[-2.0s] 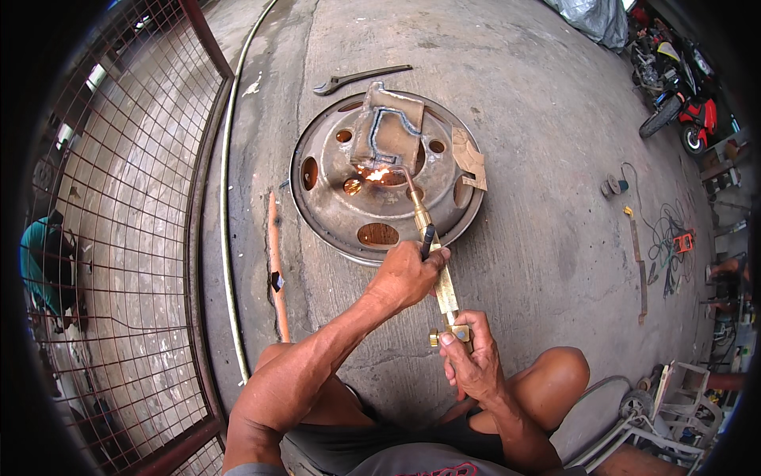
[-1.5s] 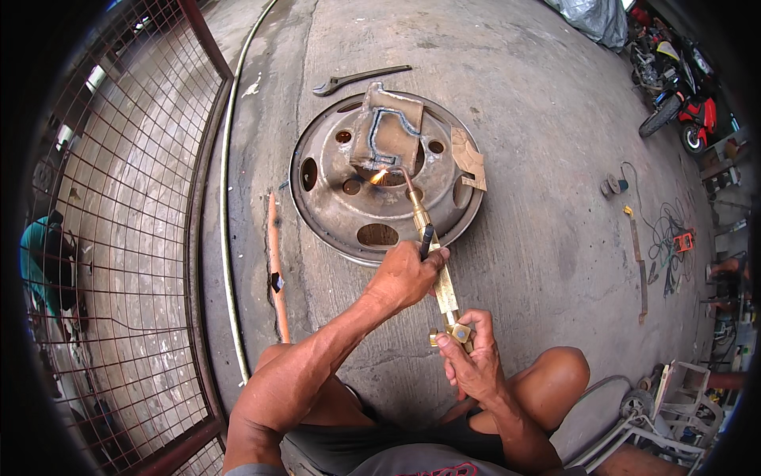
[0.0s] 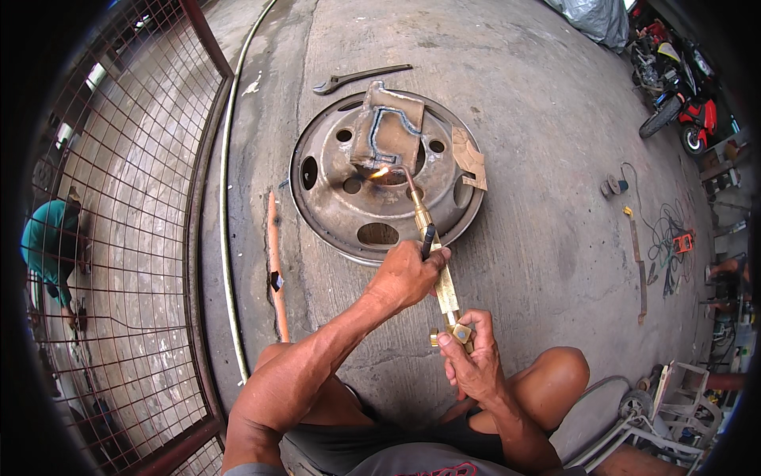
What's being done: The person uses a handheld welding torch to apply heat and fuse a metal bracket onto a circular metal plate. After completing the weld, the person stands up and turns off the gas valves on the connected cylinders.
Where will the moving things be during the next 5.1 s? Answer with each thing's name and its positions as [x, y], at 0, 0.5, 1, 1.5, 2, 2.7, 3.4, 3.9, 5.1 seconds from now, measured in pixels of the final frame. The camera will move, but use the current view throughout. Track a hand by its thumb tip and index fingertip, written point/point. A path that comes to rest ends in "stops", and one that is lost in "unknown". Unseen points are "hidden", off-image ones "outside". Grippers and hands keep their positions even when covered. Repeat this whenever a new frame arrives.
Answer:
brass welding torch: [436, 252] [436, 252] [435, 252] [435, 251] [434, 251] [434, 252] [398, 262] [393, 263] [431, 250]
black lighter: [427, 240] [426, 240] [426, 240] [425, 240] [424, 238] [424, 239] [321, 206] [289, 187] [369, 212]
left hand: [446, 253]/[427, 280] [448, 254]/[427, 281] [447, 253]/[426, 279] [446, 252]/[425, 281] [444, 252]/[425, 279] [443, 252]/[424, 279] [351, 209]/[354, 222] [296, 201]/[290, 202] [396, 213]/[383, 244]
right hand: [440, 337]/[458, 325] [442, 337]/[452, 327] [442, 337]/[451, 326] [442, 336]/[450, 326] [438, 337]/[454, 323] [436, 337]/[457, 325] [414, 358]/[424, 339] [413, 363]/[428, 348] [437, 348]/[446, 335]

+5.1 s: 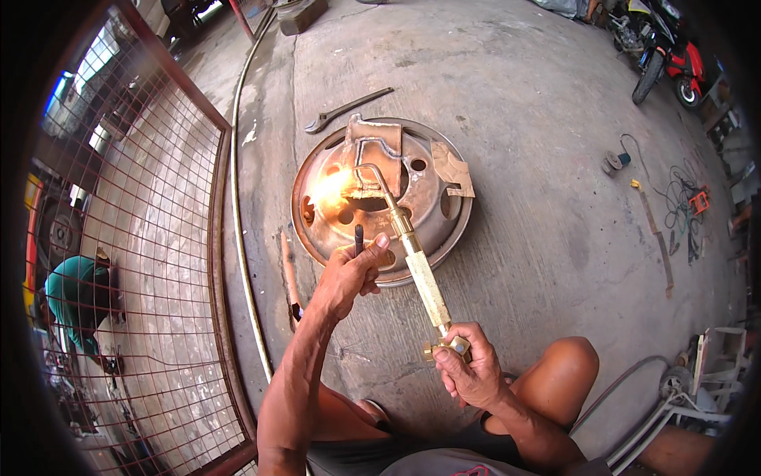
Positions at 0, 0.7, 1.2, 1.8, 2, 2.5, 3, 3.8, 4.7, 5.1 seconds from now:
black lighter: [359, 239] [404, 254] stops
left hand: [381, 236]/[378, 265] [425, 258]/[416, 285] stops

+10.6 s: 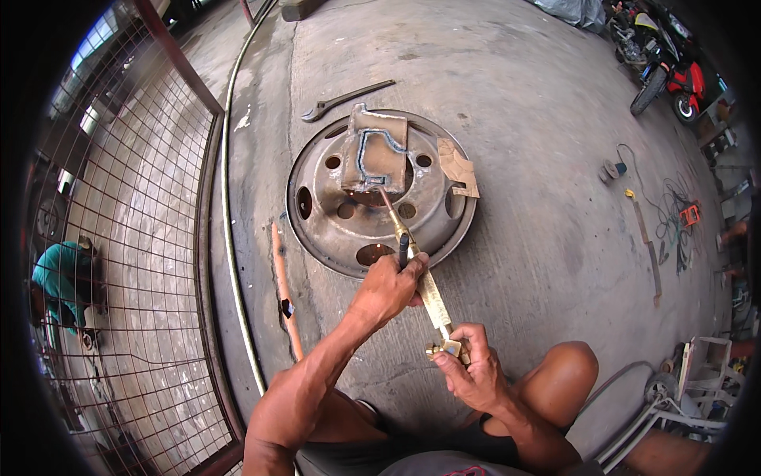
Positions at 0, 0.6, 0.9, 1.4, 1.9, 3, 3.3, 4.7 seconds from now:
brass welding torch: [423, 277] [444, 246] [438, 245] [446, 245] [453, 244] stops
black lighter: [403, 250] [409, 230] [402, 230] [407, 230] [417, 231] [433, 264] [445, 293] [419, 241]
left hand: [425, 257]/[415, 284] [436, 225]/[441, 250] [429, 228]/[435, 251] [435, 226]/[441, 247] [446, 227]/[449, 248] [464, 271]/[472, 280] [482, 309]/[489, 309] [451, 241]/[460, 257]
right hand: [436, 357]/[453, 338] [469, 306]/[488, 287] [463, 309]/[484, 290] [473, 307]/[488, 289] [481, 303]/[490, 287] [486, 304]/[496, 285] [486, 305]/[497, 285] [485, 306]/[496, 293]

